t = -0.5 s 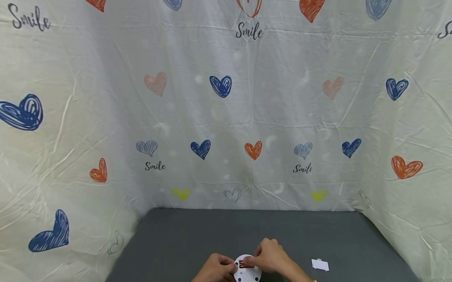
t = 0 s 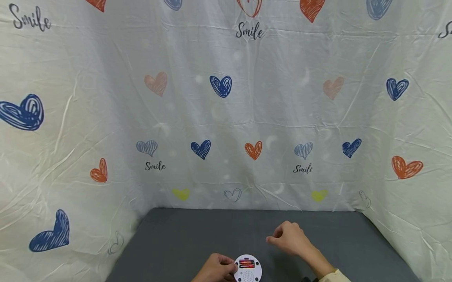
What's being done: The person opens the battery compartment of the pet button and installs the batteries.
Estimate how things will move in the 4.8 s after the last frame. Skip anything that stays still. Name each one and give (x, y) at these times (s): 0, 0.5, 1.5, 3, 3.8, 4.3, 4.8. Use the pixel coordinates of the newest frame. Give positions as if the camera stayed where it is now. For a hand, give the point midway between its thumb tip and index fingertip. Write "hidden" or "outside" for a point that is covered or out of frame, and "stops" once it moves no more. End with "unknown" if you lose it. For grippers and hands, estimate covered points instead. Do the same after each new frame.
white battery cover: (321, 265) (321, 265) (318, 265) (260, 247) (247, 256) (245, 261) (245, 262)
right hand: (255, 238) (281, 236) (303, 259) (244, 244) (232, 253) (231, 258) (230, 258)

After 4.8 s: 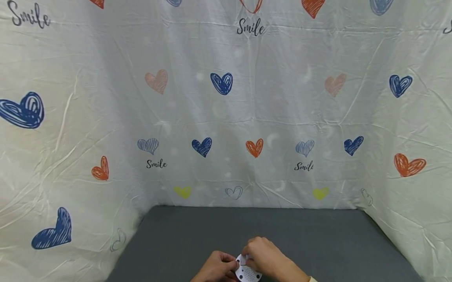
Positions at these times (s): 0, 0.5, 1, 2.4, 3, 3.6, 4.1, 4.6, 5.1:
pink and white pet button: (249, 268) (249, 268) (249, 267) (249, 267) (249, 267) (249, 267) (249, 259) (251, 243) (252, 235)
white battery cover: (246, 259) (247, 261) (247, 260) (248, 261) (248, 260) (248, 260) (249, 251) (251, 237) hidden
left hand: (225, 262) (225, 262) (225, 262) (225, 262) (225, 261) (225, 261) (226, 252) (228, 236) (228, 234)
right hand: (231, 256) (230, 255) (236, 248) (241, 252) (245, 260) (245, 263) (245, 252) (246, 237) (249, 235)

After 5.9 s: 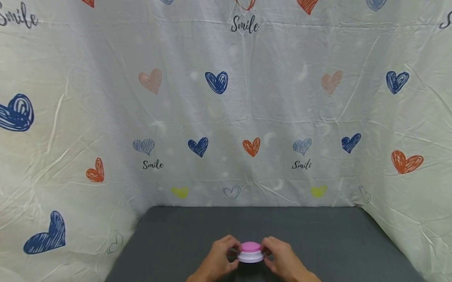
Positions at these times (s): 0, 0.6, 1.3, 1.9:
pink and white pet button: (251, 252) (250, 257) (251, 263) (250, 266)
left hand: (227, 252) (227, 256) (229, 265) (226, 267)
right hand: (249, 251) (248, 258) (247, 264) (248, 265)

